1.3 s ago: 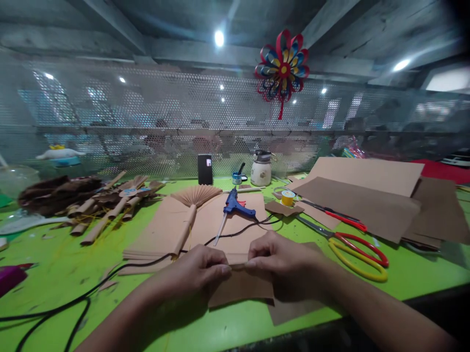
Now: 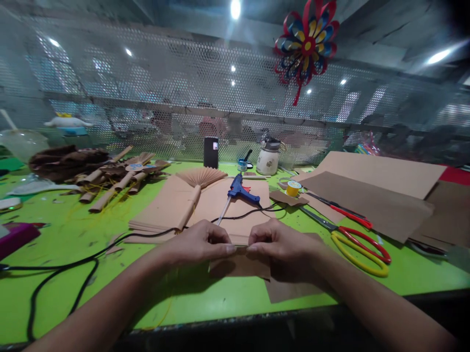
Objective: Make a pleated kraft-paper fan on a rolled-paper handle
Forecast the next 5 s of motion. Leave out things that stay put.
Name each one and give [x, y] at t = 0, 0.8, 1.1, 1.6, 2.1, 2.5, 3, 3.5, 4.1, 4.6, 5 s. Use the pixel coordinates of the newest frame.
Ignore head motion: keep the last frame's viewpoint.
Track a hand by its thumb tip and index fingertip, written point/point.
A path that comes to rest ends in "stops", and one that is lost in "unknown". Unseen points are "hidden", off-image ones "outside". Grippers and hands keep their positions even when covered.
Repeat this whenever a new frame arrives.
small kraft paper sheet with pleat folds: [239, 261] [240, 269] [242, 271] [243, 274] [241, 277] [241, 259] [244, 285] [245, 280] [242, 277] stops
left hand: [237, 252]/[228, 262] [234, 258]/[230, 264] [238, 254]/[225, 264] [235, 259]/[225, 266] [230, 262]/[224, 267] [236, 246]/[232, 252] [226, 299]/[232, 313] [235, 294]/[234, 309] [233, 286]/[228, 294] [231, 284]/[226, 292] [232, 289]/[239, 293]
right hand: [253, 254]/[254, 257] [246, 256]/[246, 260] [249, 257]/[249, 260] [250, 259]/[249, 260] [255, 261]/[249, 265] [259, 245]/[253, 252] [262, 299]/[263, 308] [262, 294]/[255, 301] [261, 282]/[255, 290] [265, 282]/[259, 288] [263, 287]/[248, 288]

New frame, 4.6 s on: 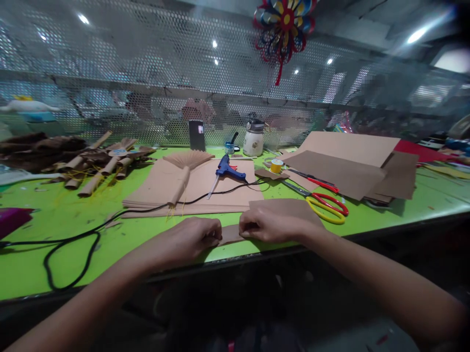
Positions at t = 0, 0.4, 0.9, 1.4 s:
left hand: [220, 237]/[217, 245] [221, 241]/[227, 246] [218, 245]/[224, 251] [209, 246]/[224, 247]
right hand: [248, 235]/[244, 240] [246, 238]/[234, 241] [247, 238]/[238, 244] [252, 237]/[243, 241]

